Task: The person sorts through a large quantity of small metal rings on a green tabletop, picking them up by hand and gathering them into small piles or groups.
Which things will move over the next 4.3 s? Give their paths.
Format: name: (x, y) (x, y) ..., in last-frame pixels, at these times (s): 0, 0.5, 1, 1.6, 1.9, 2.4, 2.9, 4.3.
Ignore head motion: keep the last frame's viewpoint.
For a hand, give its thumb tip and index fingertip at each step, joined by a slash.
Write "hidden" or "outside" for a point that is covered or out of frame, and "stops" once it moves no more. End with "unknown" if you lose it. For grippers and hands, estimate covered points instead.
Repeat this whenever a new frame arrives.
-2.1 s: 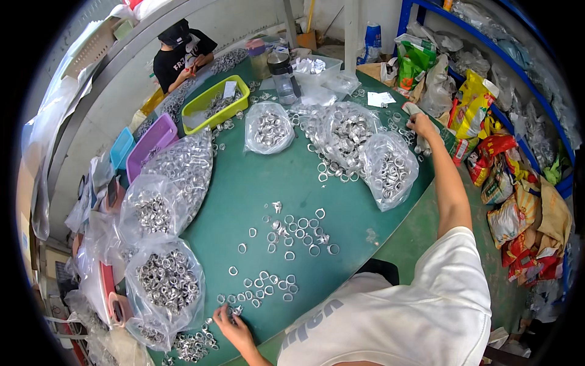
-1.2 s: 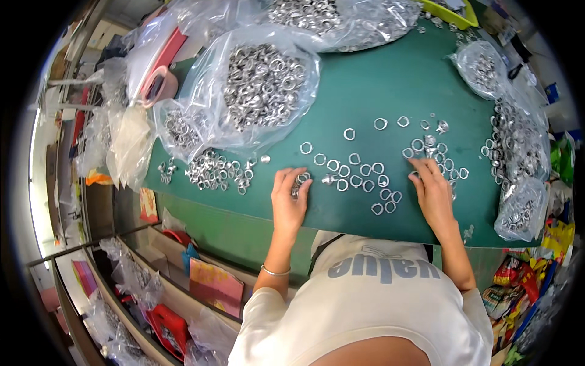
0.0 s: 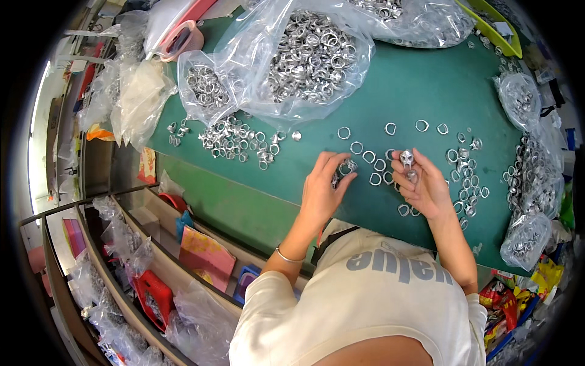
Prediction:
handful of silver metal rings: (343, 171) (344, 171) (343, 178) (342, 179) (364, 186) (370, 189) (372, 191) (377, 199)
small bunch of silver rings: (409, 166) (409, 176) (461, 185) hidden hidden hidden hidden hidden
small bunch of silver rings: hidden hidden hidden hidden hidden (491, 163) (502, 209) (475, 216)
left hand: (349, 175)/(348, 156) (351, 173)/(355, 154) (351, 174)/(357, 157) (351, 173)/(357, 158) (375, 179)/(382, 163) (380, 181)/(390, 168) (385, 185)/(392, 172) (389, 194)/(397, 181)
right hand: (414, 152)/(392, 153) (420, 168)/(401, 156) (457, 192)/(460, 173) (494, 206)/(499, 195) (464, 163)/(471, 159) (481, 149)/(482, 143) (508, 193)/(506, 190) (492, 195)/(481, 202)

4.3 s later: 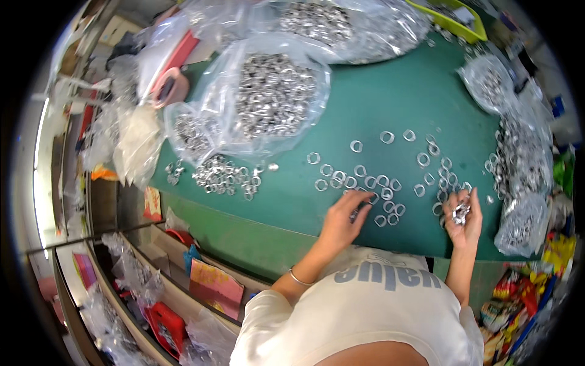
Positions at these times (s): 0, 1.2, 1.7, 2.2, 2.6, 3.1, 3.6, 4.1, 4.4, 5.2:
handful of silver metal rings: (355, 214) (317, 206) hidden hidden hidden hidden (354, 198) (347, 198) (351, 200) (359, 202)
bunch of silver metal rings: hidden hidden hidden (372, 174) (374, 180) (379, 179) (383, 168) (385, 173) (388, 165) (411, 176)
left hand: (366, 207)/(371, 194) (326, 192)/(329, 182) (317, 170)/(321, 154) (334, 192)/(337, 178) (339, 187)/(341, 175) (346, 181)/(346, 167) (357, 204)/(356, 190) (355, 202)/(351, 189) (358, 202)/(356, 188) (366, 198)/(362, 192)
right hand: (476, 188)/(463, 198) (413, 145)/(408, 132) (380, 154)/(373, 142) (372, 181)/(369, 168) (366, 187)/(359, 171) (369, 179)/(367, 161) (376, 166)/(370, 162) (371, 180)/(369, 166) (378, 165)/(384, 174) (412, 167)/(399, 163)

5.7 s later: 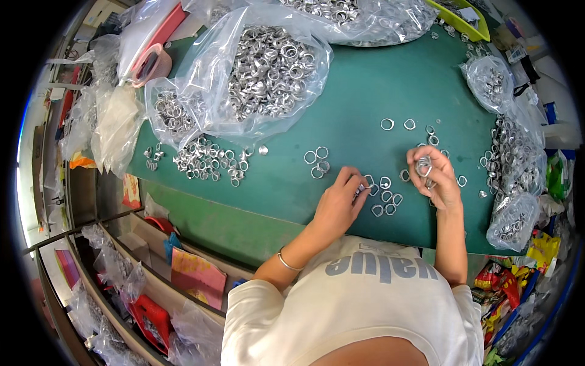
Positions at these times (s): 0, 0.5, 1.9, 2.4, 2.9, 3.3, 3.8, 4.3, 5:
handful of silver metal rings: (359, 191) hidden (395, 198) (353, 188) (362, 198) (373, 206) (381, 198) hidden hidden
bunch of silver metal rings: (424, 169) (417, 179) (422, 188) (492, 225) (516, 227) hidden hidden hidden hidden
loose pile of silver rings: hidden hidden (491, 164) (491, 164) (491, 164) (491, 164) (491, 164) (484, 152) (476, 152)
left hand: (366, 191)/(363, 185) (373, 199)/(374, 190) (412, 195)/(419, 186) (369, 182)/(372, 178) (377, 192)/(382, 186) (383, 203)/(389, 196) (394, 195)/(400, 187) (481, 137)/(492, 130) (470, 139)/(474, 139)
right hand: (419, 168)/(414, 156) (402, 182)/(407, 169) (433, 167)/(423, 161) (507, 210)/(500, 210) (518, 216)/(522, 213) (481, 202)/(490, 193) (475, 179)/(493, 179) (478, 167)/(495, 171) (465, 163)/(479, 158)

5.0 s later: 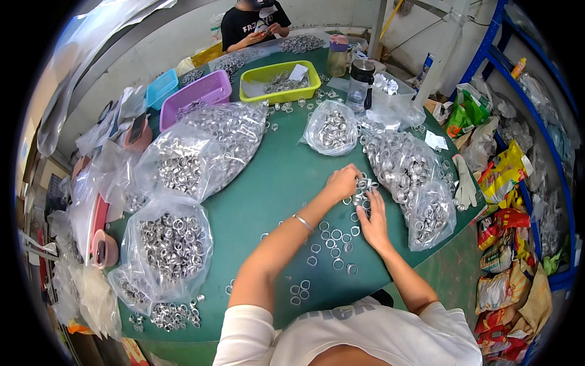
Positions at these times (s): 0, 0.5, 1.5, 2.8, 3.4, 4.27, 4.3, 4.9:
handful of silver metal rings: hidden hidden (309, 299) hidden (283, 283) (279, 268) (277, 269) (267, 249)
loose pile of silver rings: (363, 190) (300, 247) (307, 258) (307, 258) (307, 258) hidden hidden hidden
bunch of shiny silver rings: hidden hidden hidden (325, 241) (335, 239) (314, 238) (311, 241) (312, 234)
left hand: (354, 183)/(358, 179) (292, 252)/(294, 246) (298, 277)/(317, 275) (298, 274)/(293, 268) (292, 277)/(286, 273) (283, 262)/(279, 258) (283, 261)/(277, 258) (279, 243)/(274, 238)
right hand: (357, 208)/(369, 192) (316, 274)/(307, 262) (314, 301)/(294, 278) (327, 247)/(324, 238) (337, 244)/(332, 232) (313, 246)/(306, 237) (311, 248)/(303, 238) (309, 239)/(309, 237)

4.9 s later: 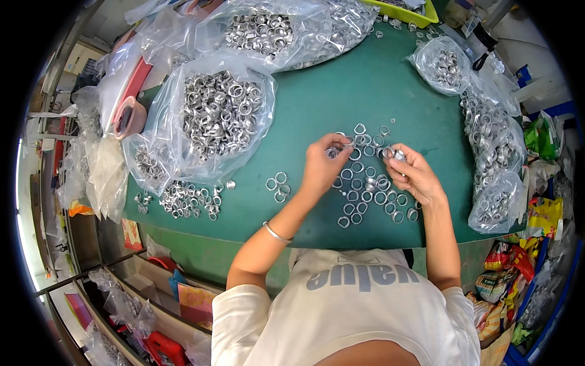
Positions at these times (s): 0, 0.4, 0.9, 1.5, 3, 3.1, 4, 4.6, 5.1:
handful of silver metal rings: (334, 151) (323, 152) (327, 152) (332, 167) (352, 177) (338, 172) (335, 173) (333, 173) (340, 182)
bunch of shiny silver rings: (394, 155) (380, 152) (394, 155) (409, 159) (370, 170) hidden hidden hidden hidden
few silver metal rings: hidden hidden hidden hidden hidden hidden hidden (392, 135) (401, 161)
left hand: (351, 149)/(347, 141) (341, 147)/(340, 141) (348, 149)/(347, 142) (353, 165)/(354, 160) (366, 176)/(363, 164) (351, 174)/(349, 160) (342, 133)/(344, 119) (349, 156)/(355, 150) (348, 156)/(364, 164)
right hand: (390, 159)/(389, 157) (373, 154)/(377, 146) (398, 150)/(393, 156) (395, 158)/(397, 162) (374, 175)/(376, 172) (376, 175)/(376, 172) (404, 151)/(404, 143) (392, 139)/(393, 133) (404, 153)/(396, 157)

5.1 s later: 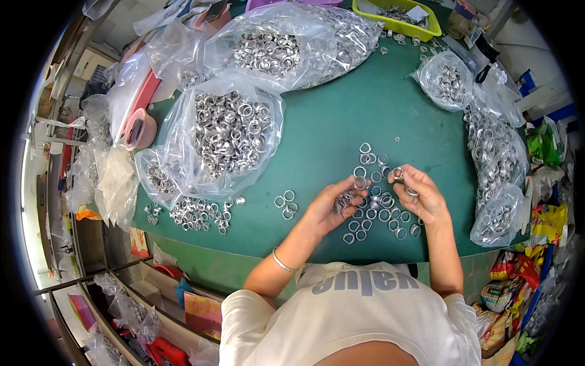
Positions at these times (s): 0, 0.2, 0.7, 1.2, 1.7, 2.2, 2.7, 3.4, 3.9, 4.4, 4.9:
handful of silver metal rings: (344, 200) (346, 204) (334, 225) (304, 243) (312, 236) (324, 230) (326, 235) (317, 241) (326, 232) (332, 231) (336, 233)
few silver metal rings: (402, 179) (393, 183) (349, 207) (346, 214) (344, 220) (351, 215) hidden hidden hidden hidden hidden
silver metal ring: hidden hidden hidden hidden hidden hidden hidden hidden (389, 191) (396, 193) (402, 195)
left hand: (351, 176)/(367, 182) (357, 184)/(368, 181) (346, 226)/(344, 216) (314, 241)/(312, 229) (329, 231)/(323, 214) (332, 220)/(336, 209) (320, 216)/(338, 219) (316, 217)/(326, 210) (339, 229)/(337, 218) (343, 231)/(336, 217) (349, 232)/(345, 218)
right hand: (406, 172)/(397, 175) (398, 177)/(387, 173) (345, 206)/(339, 199) (258, 212)/(253, 200) (334, 226)/(324, 214) (363, 205)/(344, 196) (332, 190)/(323, 193) (351, 206)/(345, 189) (385, 201)/(384, 179) (367, 208)/(368, 197) (402, 203)/(397, 185)

